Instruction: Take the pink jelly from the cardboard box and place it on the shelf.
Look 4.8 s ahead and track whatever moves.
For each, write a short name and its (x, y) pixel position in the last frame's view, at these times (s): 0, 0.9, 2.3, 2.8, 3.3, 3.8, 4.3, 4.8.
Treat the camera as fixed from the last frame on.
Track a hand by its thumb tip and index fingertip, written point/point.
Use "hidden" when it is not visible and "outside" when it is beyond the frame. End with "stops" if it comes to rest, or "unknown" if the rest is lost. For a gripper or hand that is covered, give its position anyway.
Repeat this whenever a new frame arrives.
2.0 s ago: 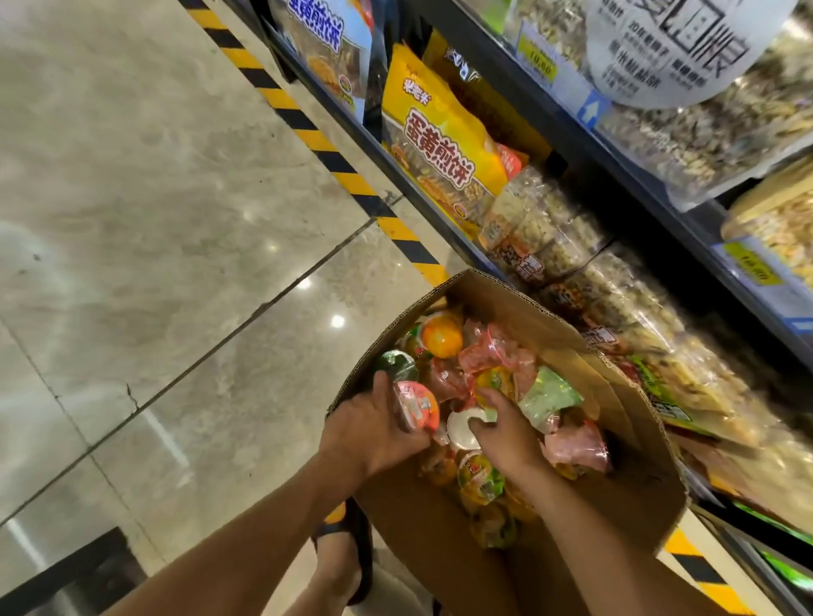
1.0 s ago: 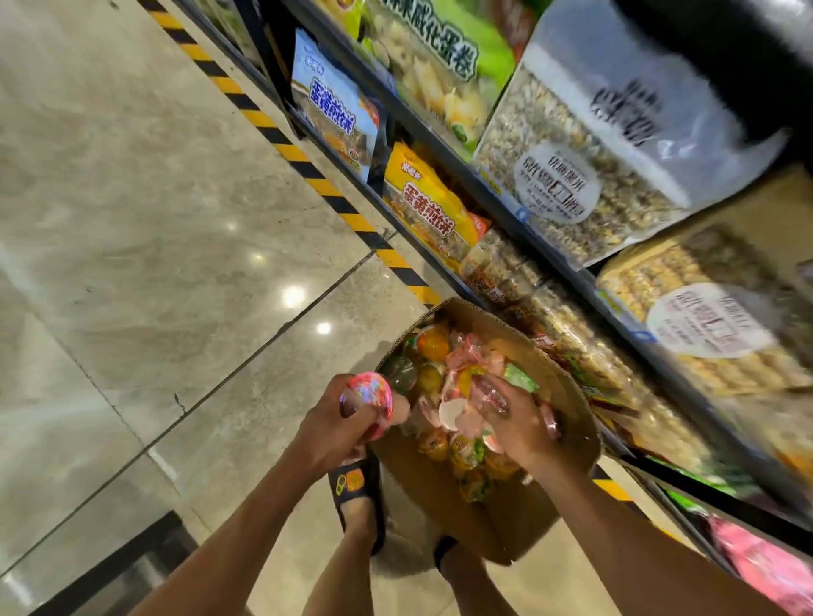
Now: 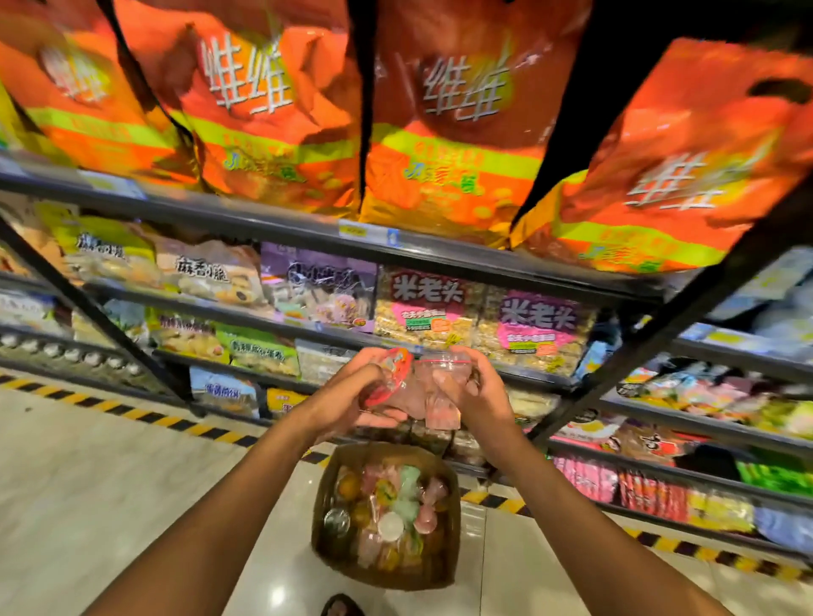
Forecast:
pink jelly cup with red-pink lid: (393, 380) outside outside outside outside outside outside outside
pink jelly cup: (443, 387) outside outside outside outside outside outside outside
left hand: (393, 382)/(404, 364) outside outside outside outside outside outside outside
right hand: (441, 376)/(453, 355) outside outside outside outside outside outside outside

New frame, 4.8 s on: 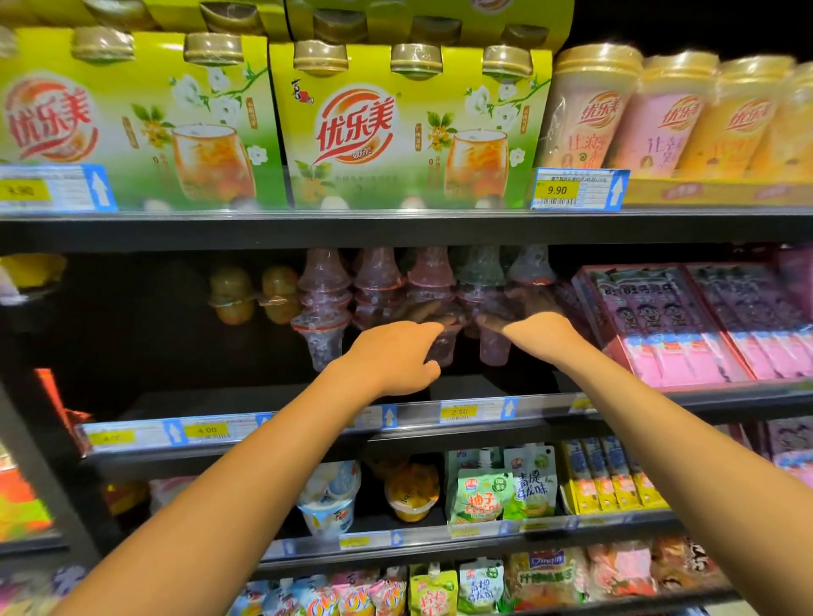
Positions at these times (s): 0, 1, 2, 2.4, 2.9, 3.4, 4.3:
left hand: (433, 360)/(433, 329) outside outside outside outside outside outside
right hand: (472, 321)/(501, 307) outside outside outside outside outside outside

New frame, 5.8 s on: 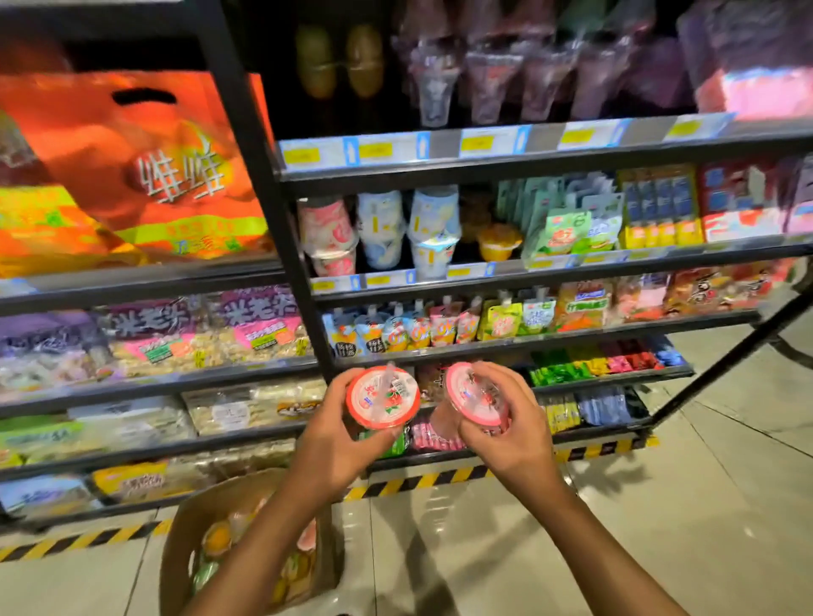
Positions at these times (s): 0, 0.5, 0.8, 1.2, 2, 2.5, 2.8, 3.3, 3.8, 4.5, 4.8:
clear jelly cup with red-rimmed lid: (382, 399) (489, 176) (536, 69) (551, 51) (522, 44) (461, 40) (432, 18) (427, 11) (436, 25) stops
pink jelly cup with pink lid: (470, 399) (585, 201) (650, 99) (686, 55) (645, 77) (646, 77) (651, 73) (662, 65) stops
left hand: (407, 433)/(376, 370) (497, 217)/(478, 154) (542, 111)/(530, 40) (567, 88)/(540, 25) (534, 79)/(512, 17) (481, 41)/(439, 23) (439, 31)/(416, 22) outside (444, 15)/outside (434, 49)/(415, 19) (435, 48)/(413, 15)
right hand: (464, 416)/(475, 365) (578, 227)/(601, 165) (642, 122)/(677, 52) (683, 69)/(704, 17) (655, 87)/(653, 46) (641, 44)/(632, 8) (591, 41)/(580, 22) (575, 55)/(566, 35) (578, 65)/(587, 70) (562, 73)/(583, 82) (562, 78)/(569, 75)

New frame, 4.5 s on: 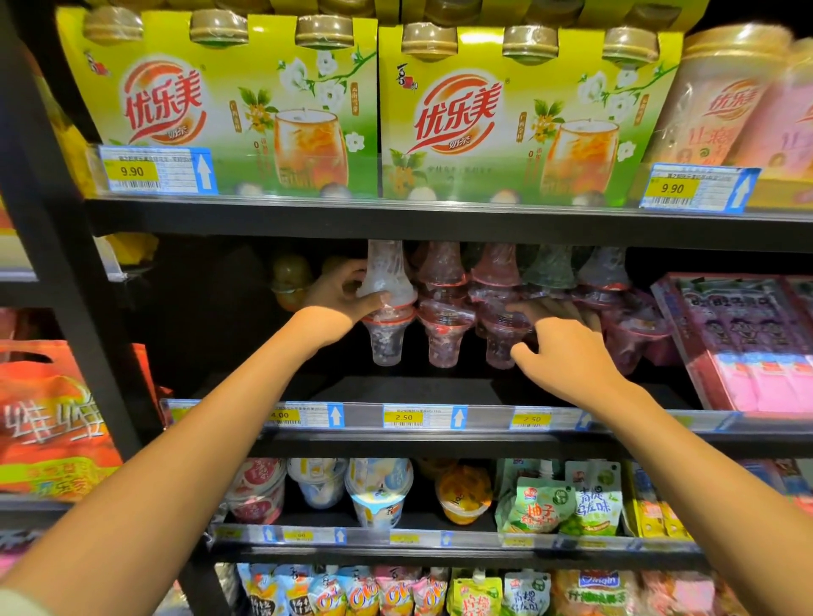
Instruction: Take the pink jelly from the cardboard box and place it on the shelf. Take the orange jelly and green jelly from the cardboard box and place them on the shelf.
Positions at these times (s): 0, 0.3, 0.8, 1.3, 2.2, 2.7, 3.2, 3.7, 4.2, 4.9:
left hand: (384, 299)/(371, 270) (382, 301)/(367, 269) (361, 360)/(327, 319) outside/(191, 612) outside outside outside outside outside outside
right hand: (519, 338)/(542, 352) (518, 344)/(529, 339) (485, 397)/(471, 374) outside/(286, 610) outside outside outside outside outside outside

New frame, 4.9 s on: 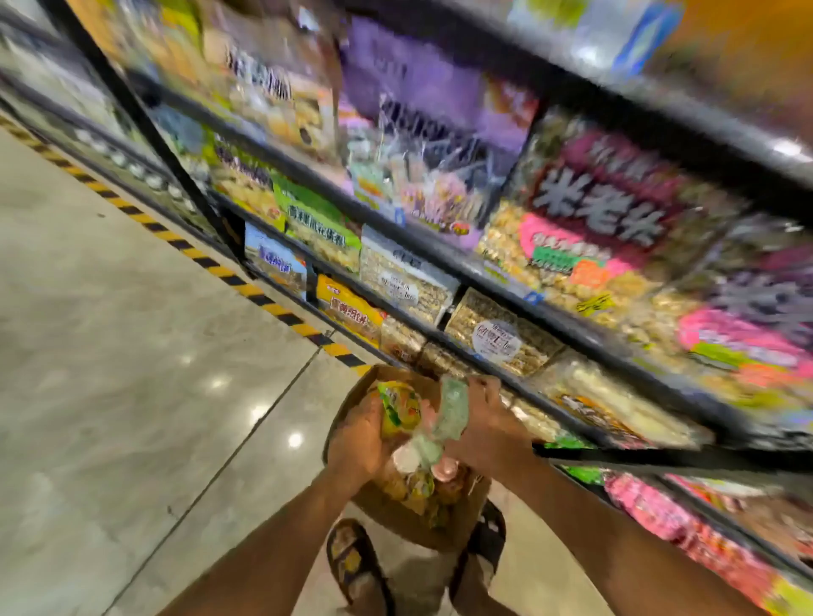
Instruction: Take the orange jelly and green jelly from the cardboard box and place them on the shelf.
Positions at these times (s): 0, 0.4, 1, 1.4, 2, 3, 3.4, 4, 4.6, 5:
orange jelly cup: (398, 406) (461, 379) hidden hidden hidden hidden hidden hidden hidden hidden
green jelly cup: (451, 408) (603, 378) hidden hidden hidden hidden hidden hidden hidden hidden
left hand: (413, 431)/(387, 393) (500, 438)/(458, 359) unknown
right hand: (439, 443)/(469, 378) (600, 459)/(667, 318) unknown

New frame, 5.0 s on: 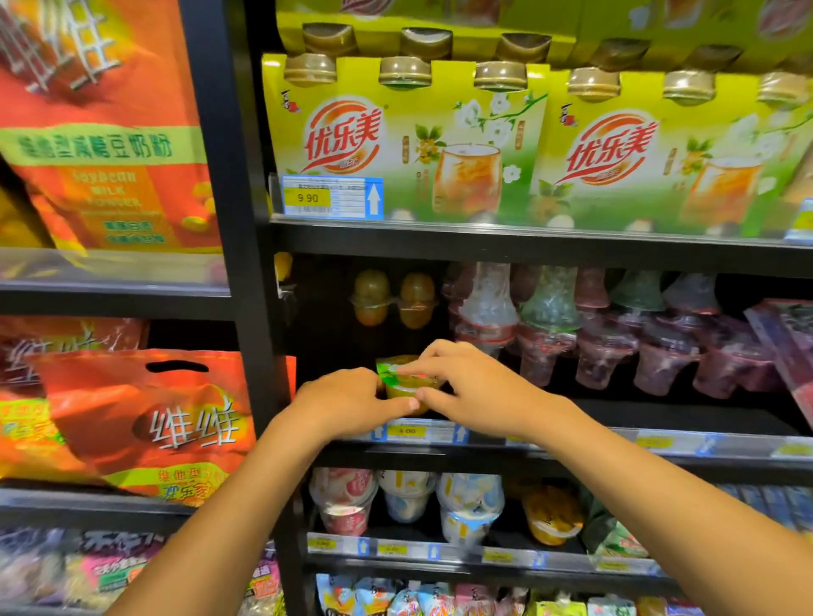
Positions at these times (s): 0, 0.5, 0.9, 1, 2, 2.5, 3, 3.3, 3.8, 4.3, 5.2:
orange jelly cup: (406, 380) (383, 364) (371, 340) (372, 336) (368, 326) (369, 328) (369, 328) (369, 328) hidden hidden hidden
left hand: (423, 400)/(380, 416) (401, 448)/(372, 417) (396, 450)/(370, 418) (393, 452)/(369, 418) (391, 445)/(365, 415) (395, 453)/(376, 397) outside/(378, 591) outside outside outside outside
right hand: (418, 388)/(395, 366) (396, 381)/(374, 355) (352, 375)/(371, 349) (352, 369)/(369, 338) (349, 372)/(363, 317) (379, 386)/(386, 378) outside/(458, 611) outside outside outside outside

